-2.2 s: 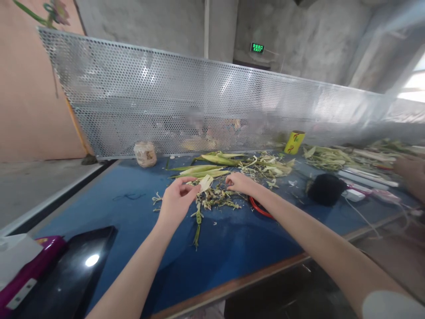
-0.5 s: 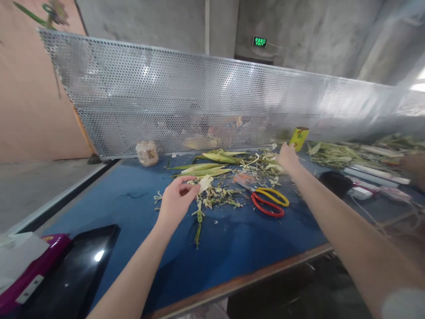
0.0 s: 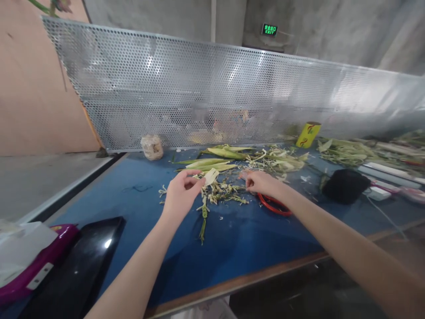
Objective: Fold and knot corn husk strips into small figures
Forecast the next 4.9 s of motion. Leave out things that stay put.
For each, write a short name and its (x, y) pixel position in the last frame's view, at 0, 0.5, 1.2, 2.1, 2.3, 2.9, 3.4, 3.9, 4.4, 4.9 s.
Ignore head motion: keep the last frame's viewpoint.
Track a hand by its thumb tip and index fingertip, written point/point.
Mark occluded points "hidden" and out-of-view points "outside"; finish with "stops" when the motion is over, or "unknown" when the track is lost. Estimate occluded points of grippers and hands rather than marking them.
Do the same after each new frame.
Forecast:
pale corn husk piece: (211, 177) (211, 177) (212, 178) (211, 177) (211, 177) (211, 177) (210, 178) (215, 180) (213, 192) (220, 191)
left hand: (207, 179)/(202, 175) (207, 179)/(202, 175) (208, 179)/(203, 175) (208, 179)/(202, 175) (207, 178)/(201, 174) (207, 179)/(201, 174) (206, 178)/(201, 174) (212, 183)/(204, 176) (211, 197)/(213, 180) (213, 191)/(208, 174)
right hand: (250, 189)/(249, 191) (247, 192)/(249, 191) (247, 187)/(245, 191) (245, 194)/(242, 183) (247, 191)/(243, 183) (256, 177)/(250, 177) (254, 157)/(255, 163) (217, 178)/(220, 185) (216, 191)/(218, 193) (220, 185)/(219, 189)

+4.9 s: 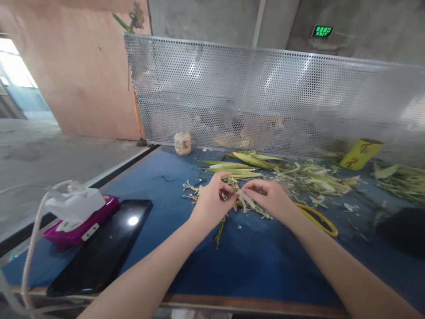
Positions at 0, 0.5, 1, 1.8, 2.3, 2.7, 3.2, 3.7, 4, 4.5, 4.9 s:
pale corn husk piece: (243, 198) (242, 203) (243, 202) (243, 207) (244, 205) (243, 201) (248, 202) (242, 204) (245, 204) (243, 203) (240, 202)
left hand: (236, 196)/(233, 177) (234, 195)/(235, 175) (235, 196)/(236, 171) (240, 194)/(224, 163) (235, 196)/(235, 169) (234, 196)/(237, 165) (240, 192)/(218, 158) (237, 197)/(225, 162) (236, 198)/(235, 164) (239, 196)/(225, 165) (237, 196)/(230, 168)
right hand: (244, 191)/(242, 195) (242, 193)/(240, 198) (241, 194)/(241, 201) stops

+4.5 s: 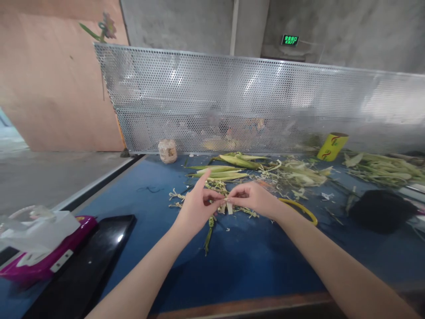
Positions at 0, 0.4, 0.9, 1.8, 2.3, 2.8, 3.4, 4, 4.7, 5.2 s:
pale corn husk piece: (228, 206) (225, 206) (226, 206) (226, 205) (227, 203) (229, 204) (232, 191) (225, 194) (222, 207) (226, 205)
left hand: (224, 200)/(209, 171) (222, 200)/(214, 172) (221, 201)/(219, 179) (227, 201)/(217, 179) (225, 199)/(218, 178) (226, 201)/(222, 181) (222, 193)/(220, 179) (242, 166)/(248, 158) (221, 205)/(223, 187) (224, 203)/(224, 186)
right hand: (226, 201)/(228, 206) (226, 201)/(229, 206) (228, 200)/(229, 209) (226, 200)/(228, 208) (228, 197)/(229, 204) (230, 196)/(231, 202) (234, 188)/(234, 194) (227, 194)/(227, 200) (224, 202)/(225, 209) (227, 200)/(229, 205)

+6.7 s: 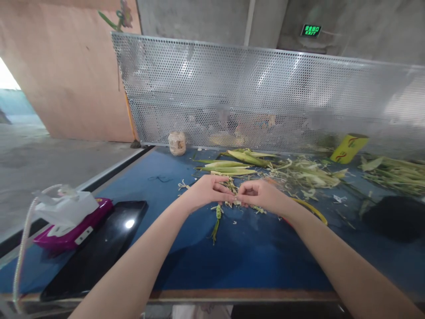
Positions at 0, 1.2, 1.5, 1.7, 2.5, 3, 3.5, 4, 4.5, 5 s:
pale corn husk piece: (236, 201) (234, 201) (235, 202) (236, 203) (236, 200) (233, 201) (234, 196) (234, 191) stops
left hand: (237, 200)/(232, 179) (236, 203)/(234, 183) (237, 203)/(234, 183) (240, 204)/(235, 185) (233, 202)/(238, 182) (236, 203)/(236, 181) (232, 197)/(234, 175) (232, 191)/(232, 165) (234, 193)/(231, 164) (231, 191)/(232, 163)
right hand: (236, 199)/(240, 203) (236, 200)/(241, 204) (237, 203)/(242, 205) (237, 205)/(241, 205) (234, 198)/(239, 205) (234, 201)/(240, 203) (232, 197)/(238, 199) (231, 192)/(239, 195) (233, 192)/(238, 197) (234, 187)/(236, 195)

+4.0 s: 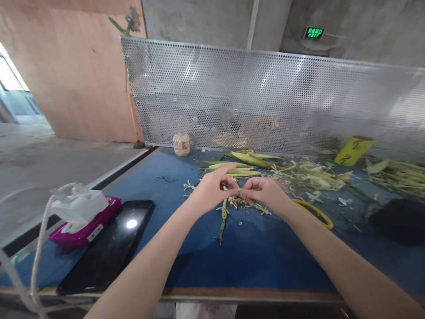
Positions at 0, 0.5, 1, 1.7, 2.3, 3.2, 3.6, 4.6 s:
pale corn husk piece: (240, 191) (241, 193) (241, 190) (226, 182) (236, 183) (238, 176) (239, 176) (242, 176)
green knotted husk figure: (223, 221) (223, 221) (223, 221) (226, 217) (235, 203) (245, 195) (247, 196) (244, 201)
left hand: (238, 191)/(238, 166) (241, 193)/(237, 165) (238, 191)/(238, 164) (225, 183)/(219, 166) (239, 184)/(232, 169) (238, 182)/(235, 167) (236, 183)/(236, 168) (236, 184)/(237, 161)
right hand: (238, 193)/(245, 195) (239, 193)/(244, 198) (241, 188)/(242, 195) (230, 204)/(227, 205) (242, 189)/(238, 192) (240, 184)/(236, 186) stops

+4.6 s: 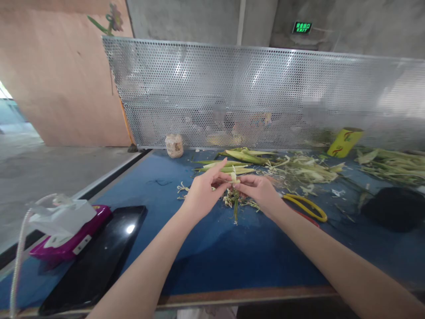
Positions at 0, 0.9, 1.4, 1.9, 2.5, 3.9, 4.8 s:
pale corn husk piece: (234, 175) (232, 174) (231, 181) (226, 178) (225, 178) (231, 175) (223, 178)
green knotted husk figure: (236, 201) (238, 195) (239, 197) (241, 199) (241, 201) (240, 206) (234, 190)
left hand: (228, 184)/(229, 160) (231, 180)/(222, 157) (231, 183)/(216, 164) (231, 184)/(217, 164) (233, 184)/(225, 170) (233, 180)/(213, 156) (229, 181)/(207, 163)
right hand: (233, 186)/(232, 186) (234, 184)/(230, 180) (233, 186)/(229, 182) (233, 187)/(233, 187) (233, 186)/(235, 190) (231, 189)/(233, 190) (226, 193)/(229, 185)

